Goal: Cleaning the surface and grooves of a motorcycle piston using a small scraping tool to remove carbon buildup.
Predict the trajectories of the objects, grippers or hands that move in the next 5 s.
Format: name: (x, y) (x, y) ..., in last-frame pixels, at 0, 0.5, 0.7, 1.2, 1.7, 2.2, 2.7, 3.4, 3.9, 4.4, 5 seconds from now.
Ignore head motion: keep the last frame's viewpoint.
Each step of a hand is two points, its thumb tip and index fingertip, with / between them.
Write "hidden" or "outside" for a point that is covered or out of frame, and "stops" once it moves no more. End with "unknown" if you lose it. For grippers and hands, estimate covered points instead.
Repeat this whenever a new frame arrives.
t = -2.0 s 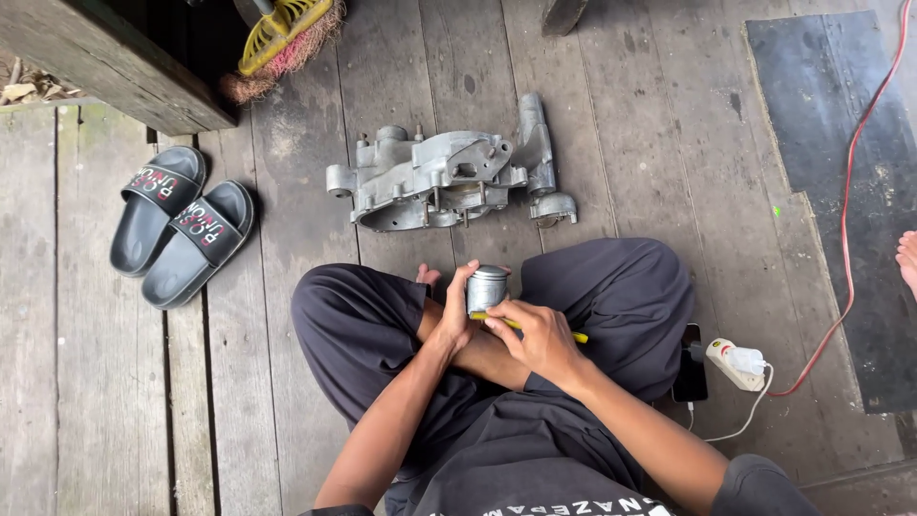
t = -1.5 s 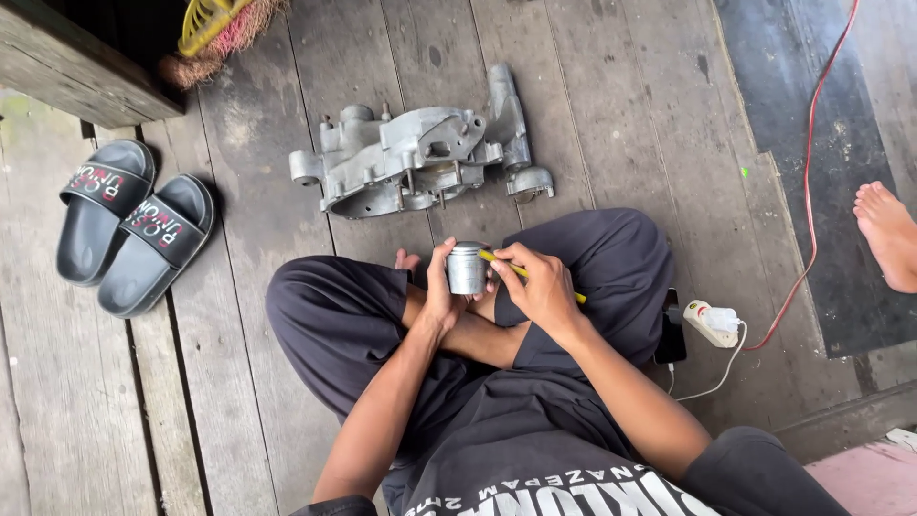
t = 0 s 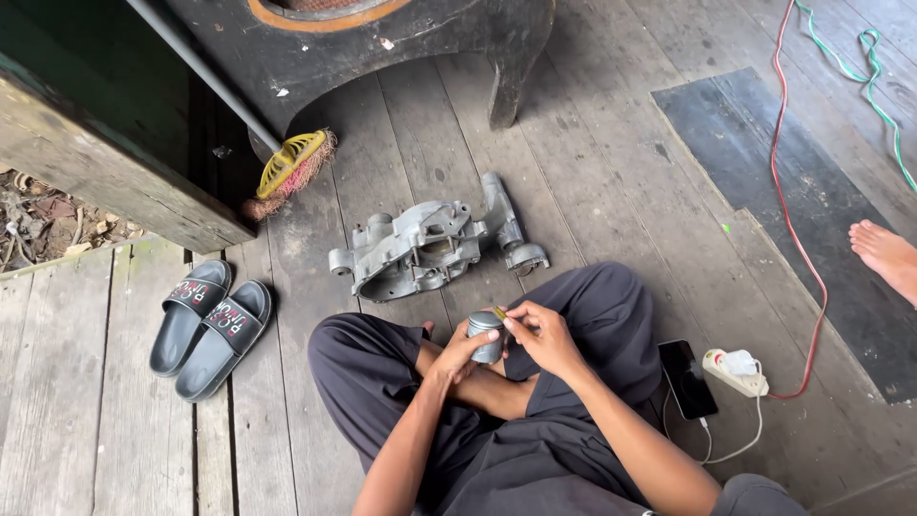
left hand: (501, 329)/(501, 319) (474, 301)/(499, 307) (462, 299)/(492, 304) (459, 299)/(489, 304) (463, 304)/(491, 306) (461, 304)/(490, 305) (461, 303)/(489, 305) (464, 309)/(484, 314) (462, 306)/(486, 310) (461, 305)/(482, 306) (462, 307)/(491, 308)
right hand: (511, 321)/(505, 314) (503, 330)/(500, 324) (502, 328)/(497, 323) (497, 325)/(498, 326) (496, 331)/(497, 323) (497, 328)/(498, 320) (495, 329)/(496, 321) (488, 316)/(490, 310) (487, 317)/(490, 311) (486, 314)/(488, 309) (493, 336)/(491, 328)

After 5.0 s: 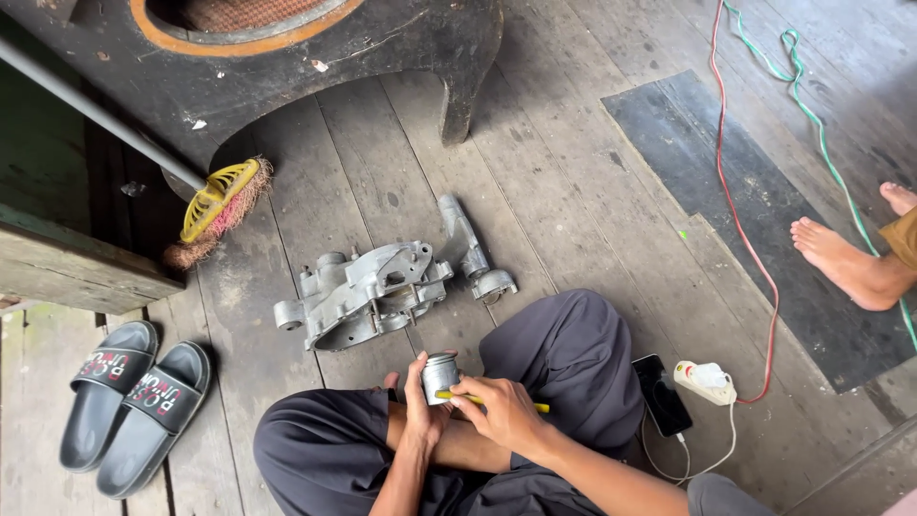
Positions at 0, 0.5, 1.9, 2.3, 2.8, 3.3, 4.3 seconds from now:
yellow scraping tool: (487, 401) (491, 392) (486, 373) (484, 373) (479, 379) (487, 402) (489, 374)
right hand: (459, 397)/(457, 387) (460, 387)/(461, 377) (458, 373)/(459, 364) (456, 374)/(456, 365) (452, 380)/(452, 368) (459, 402)/(456, 391) (459, 378)/(459, 369)

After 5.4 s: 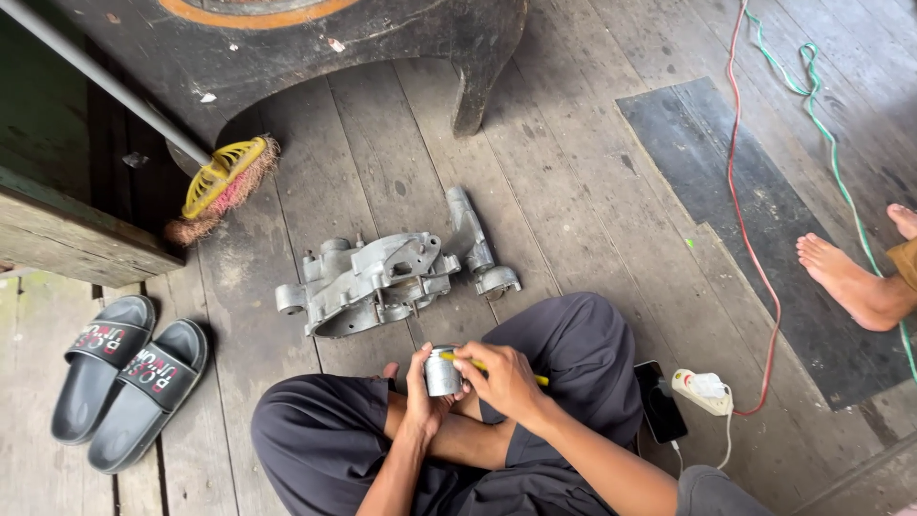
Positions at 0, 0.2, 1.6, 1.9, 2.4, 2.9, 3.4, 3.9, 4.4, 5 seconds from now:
yellow scraping tool: (489, 368) (489, 391) (488, 363) (486, 378) (482, 367) (481, 365) (484, 377) (481, 383) (482, 389) (480, 363)
right hand: (459, 365)/(461, 358) (460, 389)/(458, 380) (460, 363)/(463, 355) (455, 376)/(457, 369) (453, 367)/(456, 360) (452, 365)/(455, 361) (456, 377)/(459, 371) (453, 380)/(456, 375) (453, 386)/(456, 379) (451, 366)/(452, 362)

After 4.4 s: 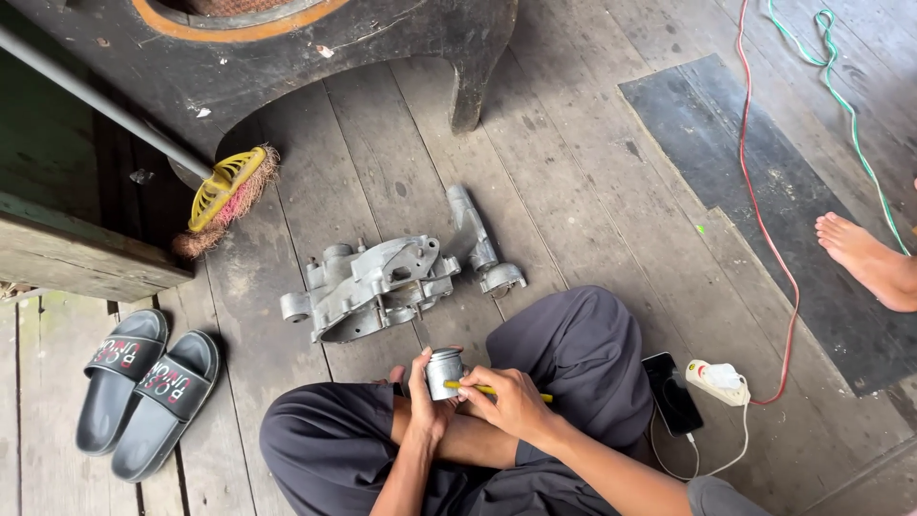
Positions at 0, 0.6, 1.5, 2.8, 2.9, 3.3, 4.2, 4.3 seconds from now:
yellow scraping tool: (493, 391) (490, 366) (487, 389) (491, 369) (488, 388) (490, 385) (486, 392) (490, 377)
right hand: (464, 390)/(466, 383) (461, 370)/(461, 365) (460, 393)/(459, 387) (459, 373)/(463, 373) (458, 389)/(461, 385) (458, 384)/(461, 381) (456, 397)/(452, 394) (458, 387)/(456, 382)

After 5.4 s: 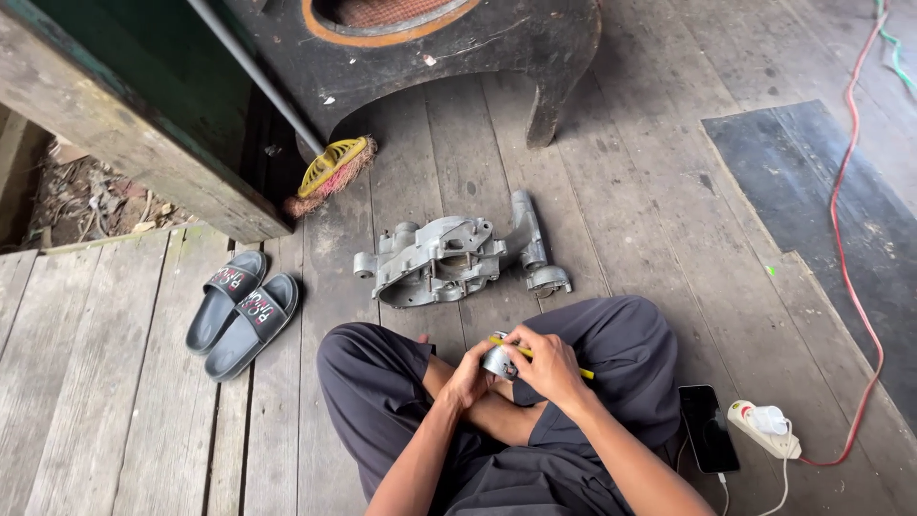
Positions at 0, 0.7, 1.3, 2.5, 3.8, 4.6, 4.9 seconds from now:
yellow scraping tool: (537, 355) (525, 362) (533, 365) (538, 340) (532, 369) stops
left hand: (498, 330)/(510, 346) (488, 319)/(502, 333) (488, 318)/(512, 333) (494, 325)/(517, 340) (491, 314)/(511, 320) (484, 317)/(505, 319) (491, 320)/(515, 323)
right hand: (509, 352)/(507, 347) (501, 356)/(497, 348) (511, 359)/(511, 354) (532, 337)/(533, 328) (507, 356)/(505, 353) (505, 363)/(503, 360) (505, 367)/(504, 362)

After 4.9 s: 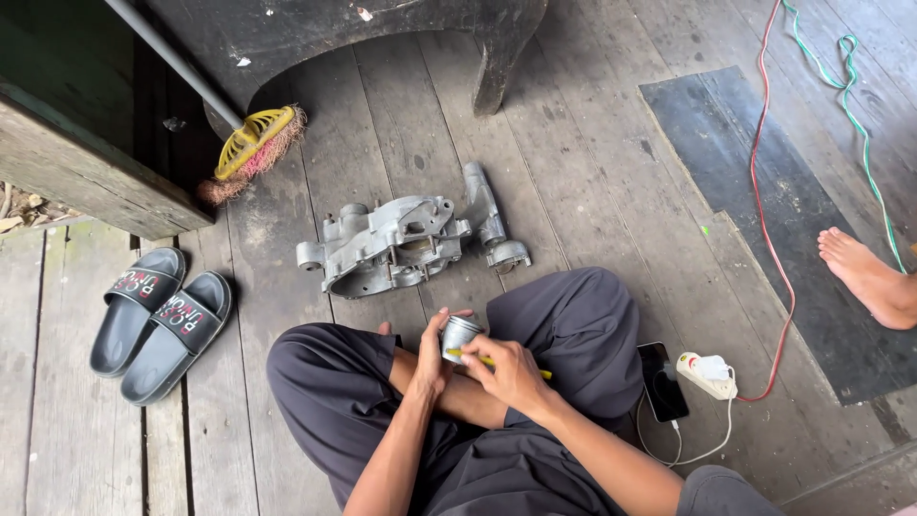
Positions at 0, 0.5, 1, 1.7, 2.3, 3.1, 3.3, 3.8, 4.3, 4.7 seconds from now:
silver motorcycle piston: (458, 340) (458, 344) (455, 343) (457, 334) (456, 334) (475, 327) (500, 327) (523, 334) (488, 331) (472, 327)
yellow scraping tool: (493, 361) (500, 361) (504, 352) (499, 354) (506, 345) (518, 356) (549, 355) (569, 356) (536, 345) (520, 347)
left hand: (448, 308)/(472, 308) (445, 323)/(467, 311) (440, 326)/(458, 314) (443, 317)/(457, 304) (441, 315)/(456, 304) (457, 316)/(472, 296) (481, 317)/(492, 295) (507, 320)/(519, 298) (475, 315)/(488, 297) (458, 310)/(471, 293)
right hand: (470, 357)/(469, 352) (470, 358)/(470, 349) (475, 351)/(477, 344) (472, 346)/(469, 341) (480, 337)/(477, 331) (492, 349)/(492, 341) (523, 352)/(520, 342) (545, 357)/(543, 348) (509, 340)/(511, 332) (494, 339)/(491, 334)

